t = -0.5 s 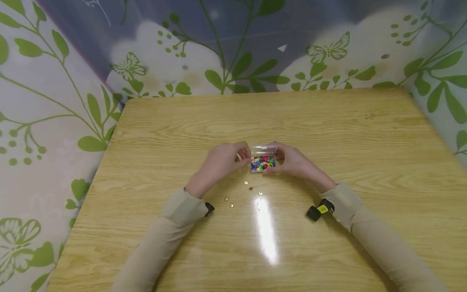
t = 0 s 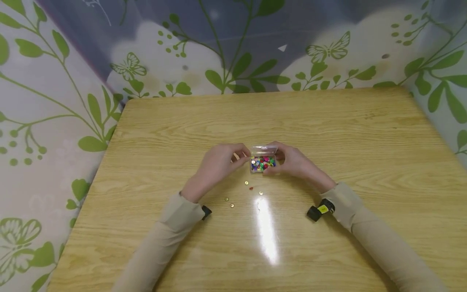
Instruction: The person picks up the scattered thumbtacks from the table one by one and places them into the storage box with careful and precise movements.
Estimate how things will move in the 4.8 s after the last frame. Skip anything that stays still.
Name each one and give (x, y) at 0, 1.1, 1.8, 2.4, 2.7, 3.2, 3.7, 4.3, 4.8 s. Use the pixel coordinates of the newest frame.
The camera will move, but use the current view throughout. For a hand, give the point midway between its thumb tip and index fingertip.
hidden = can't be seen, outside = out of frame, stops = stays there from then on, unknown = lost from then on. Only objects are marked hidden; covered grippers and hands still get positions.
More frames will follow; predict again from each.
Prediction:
small brass thumbtack: (227, 199) (228, 200) (255, 158) hidden hidden hidden hidden hidden hidden
gold thumbtack: (232, 205) (232, 205) (232, 205) (232, 205) (233, 206) (234, 208) (251, 165) hidden hidden
left hand: (249, 159) (229, 198) (253, 158) (243, 179) (236, 204) (235, 203) (251, 170) (262, 156) (247, 180)

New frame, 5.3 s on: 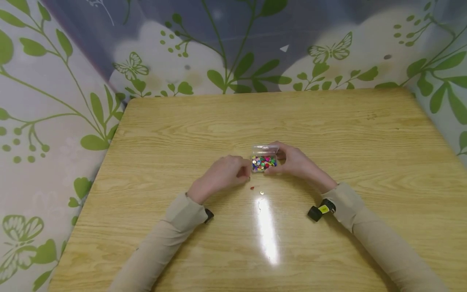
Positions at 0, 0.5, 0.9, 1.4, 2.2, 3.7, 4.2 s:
gold thumbtack: (248, 178) (256, 162) hidden hidden hidden hidden hidden
red thumbtack: (252, 187) (252, 187) (252, 187) (253, 183) (255, 177) hidden hidden
left hand: (246, 176) (254, 162) (260, 154) (255, 183) (255, 176) (261, 193) (260, 185)

